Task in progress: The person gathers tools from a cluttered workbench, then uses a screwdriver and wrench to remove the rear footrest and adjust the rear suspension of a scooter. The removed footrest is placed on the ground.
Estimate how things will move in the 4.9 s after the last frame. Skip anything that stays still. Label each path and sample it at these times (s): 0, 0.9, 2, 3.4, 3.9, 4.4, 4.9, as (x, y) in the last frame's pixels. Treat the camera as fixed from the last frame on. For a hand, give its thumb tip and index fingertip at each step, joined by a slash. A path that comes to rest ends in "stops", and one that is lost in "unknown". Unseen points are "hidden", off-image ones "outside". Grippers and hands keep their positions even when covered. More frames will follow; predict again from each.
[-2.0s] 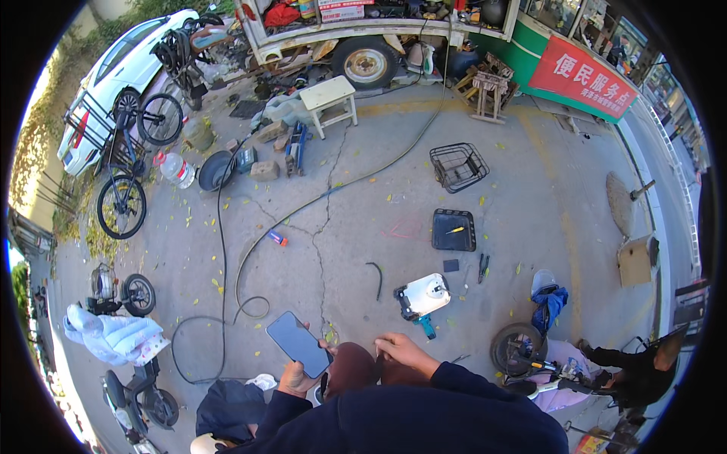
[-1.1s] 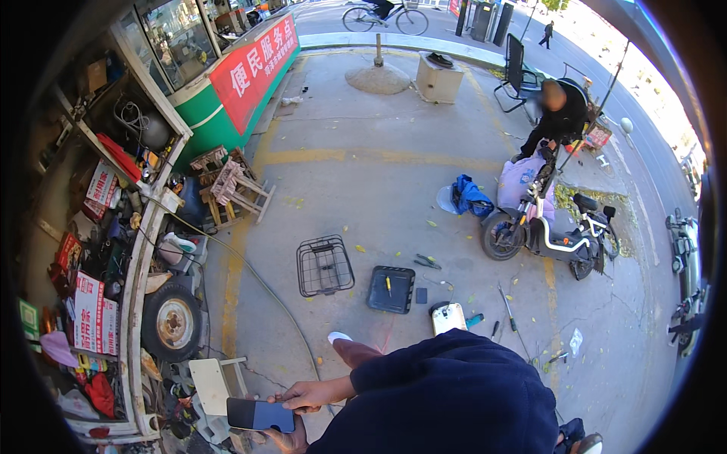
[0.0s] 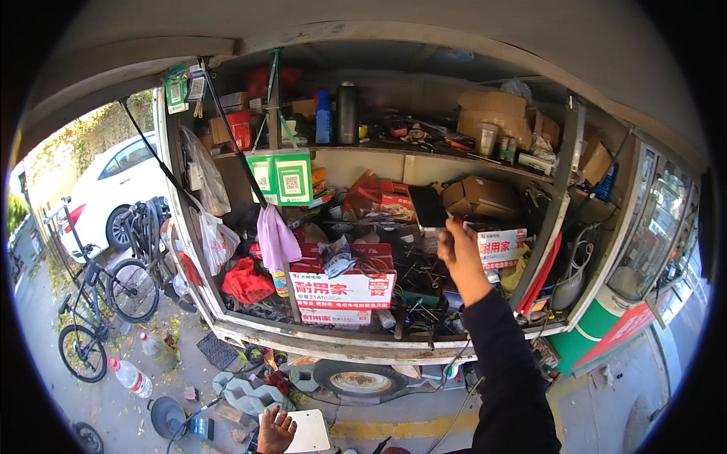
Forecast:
left hand: (266, 412)/(276, 407) outside outside outside outside outside outside
right hand: (450, 226)/(451, 233) (297, 156)/(291, 165) unknown

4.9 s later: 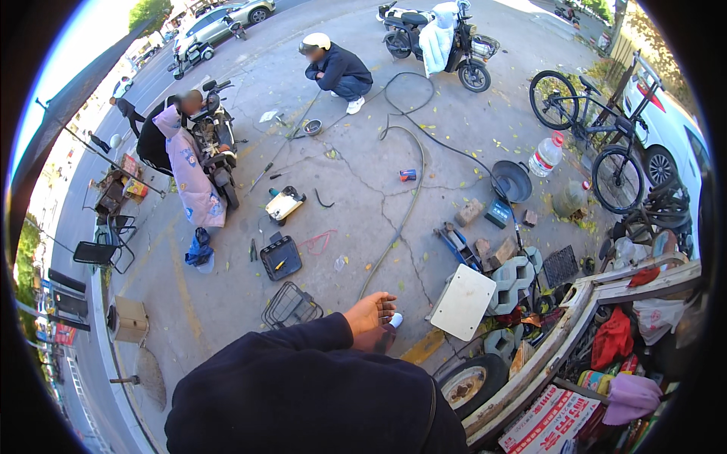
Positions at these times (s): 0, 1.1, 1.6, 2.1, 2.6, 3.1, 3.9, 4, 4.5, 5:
left hand: (386, 295)/(394, 299) (417, 309)/(418, 310) (438, 341)/(437, 341) (441, 360)/(439, 358) (444, 364)/(442, 360) (442, 365)/(439, 362) (439, 350)/(437, 348) (432, 359)/(431, 356) (430, 408)/(427, 405) (427, 410)/(424, 409)
right hand: (437, 408)/(436, 410) (401, 424)/(398, 424) (380, 428)/(376, 428) (381, 435)/(379, 432) (399, 445)/(400, 443) outside outside outside outside outside

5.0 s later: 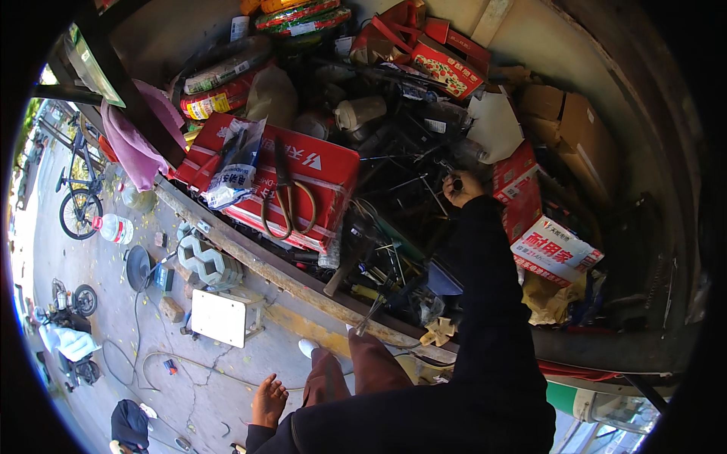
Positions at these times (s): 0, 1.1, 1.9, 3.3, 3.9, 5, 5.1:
silver socket wrenches: hidden (277, 367) (297, 367) (300, 364) (300, 366) (303, 354) (306, 358)
left hand: (268, 379)/(273, 375) (276, 359)/(276, 364) (286, 361)/(289, 359) (291, 361)/(297, 363) (289, 364)/(294, 370) (303, 360)/(309, 369) (304, 357)/(311, 365)
right hand: (451, 172)/(450, 177) (462, 232)/(461, 231) (437, 192)/(440, 189) (373, 325)/(368, 316) (468, 212)/(466, 215) (315, 299)/(317, 310) (294, 319)/(301, 330)

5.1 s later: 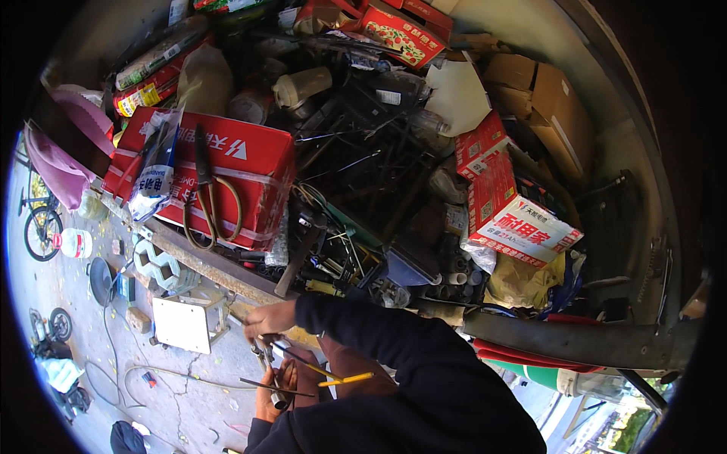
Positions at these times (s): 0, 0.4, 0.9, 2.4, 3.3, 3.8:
dark T-handle socket wrench: (277, 389) (280, 386) (266, 387) (256, 386) (261, 383) (265, 384)
yellow T-handle socket wrench: (334, 377) (309, 387) (293, 403) (282, 406) (290, 406) (291, 405)
left hand: (266, 365)/(274, 373) (275, 365)/(290, 364) (263, 370)/(274, 373) (264, 375)/(263, 384) (273, 374)/(271, 385) (274, 374)/(274, 384)
right hand: (245, 331)/(254, 340) (241, 327)/(251, 335) (309, 261)/(310, 266) (334, 306)/(334, 306) (282, 266)/(288, 247) (279, 269)/(286, 257)

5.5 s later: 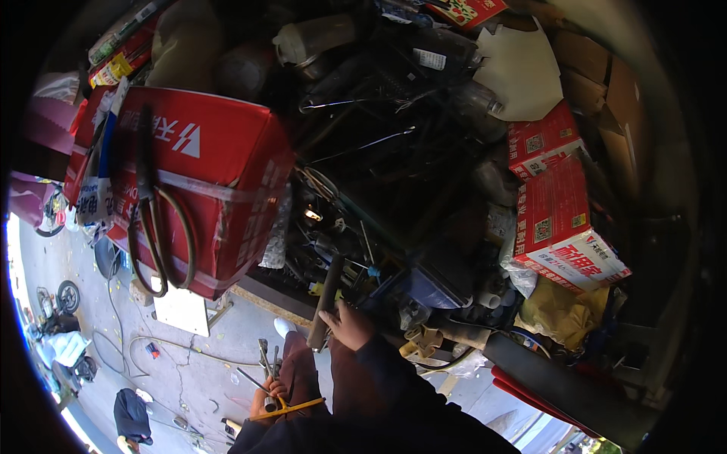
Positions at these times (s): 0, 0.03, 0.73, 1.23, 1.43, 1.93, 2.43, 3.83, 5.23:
right hand: (321, 312)/(334, 313) (322, 315)/(336, 314) (341, 288)/(347, 290) (355, 268)/(379, 244) (362, 254)/(399, 235) (351, 261)/(388, 243) (358, 252)/(394, 232) (358, 253)/(393, 231) (416, 209)/(420, 210)

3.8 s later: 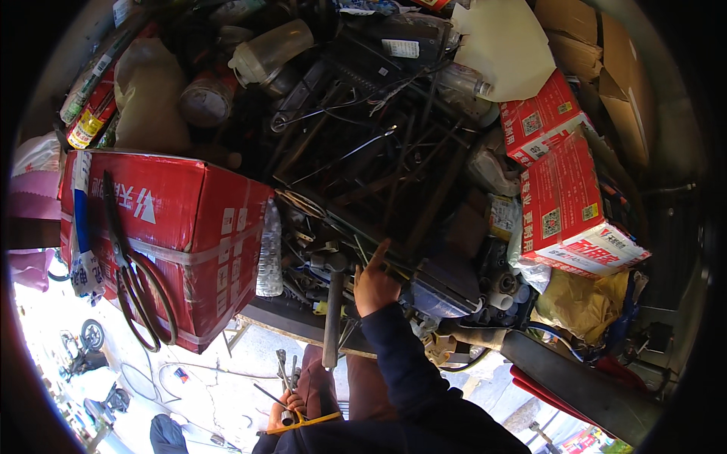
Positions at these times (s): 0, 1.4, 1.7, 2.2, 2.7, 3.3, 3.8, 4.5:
silver socket wrenches: (287, 380) (280, 397) (276, 402) (285, 401) (282, 397) (283, 397) (279, 414) (266, 414)
dark T-handle socket wrench: (276, 400) (271, 412) (270, 416) (278, 418) (278, 416) (281, 414) (279, 431) (265, 435)
yellow T-handle socket wrench: (302, 423) (299, 429) (300, 429) (310, 432) (307, 428) (314, 427) (308, 440) (295, 445)
left hand: (286, 389)/(288, 396) (279, 402)/(279, 411) (278, 406)/(279, 413) (287, 407)/(287, 415) (283, 404)/(285, 411) (286, 402)/(289, 407) (282, 420)/(285, 421) (270, 422)/(272, 423)
right hand: (358, 266)/(390, 240) (410, 215)/(415, 215) (431, 209)/(435, 203) (432, 203)/(429, 196) (433, 208)/(424, 201) (435, 180)/(442, 175) (428, 123)/(439, 121) (412, 361)/(411, 371)

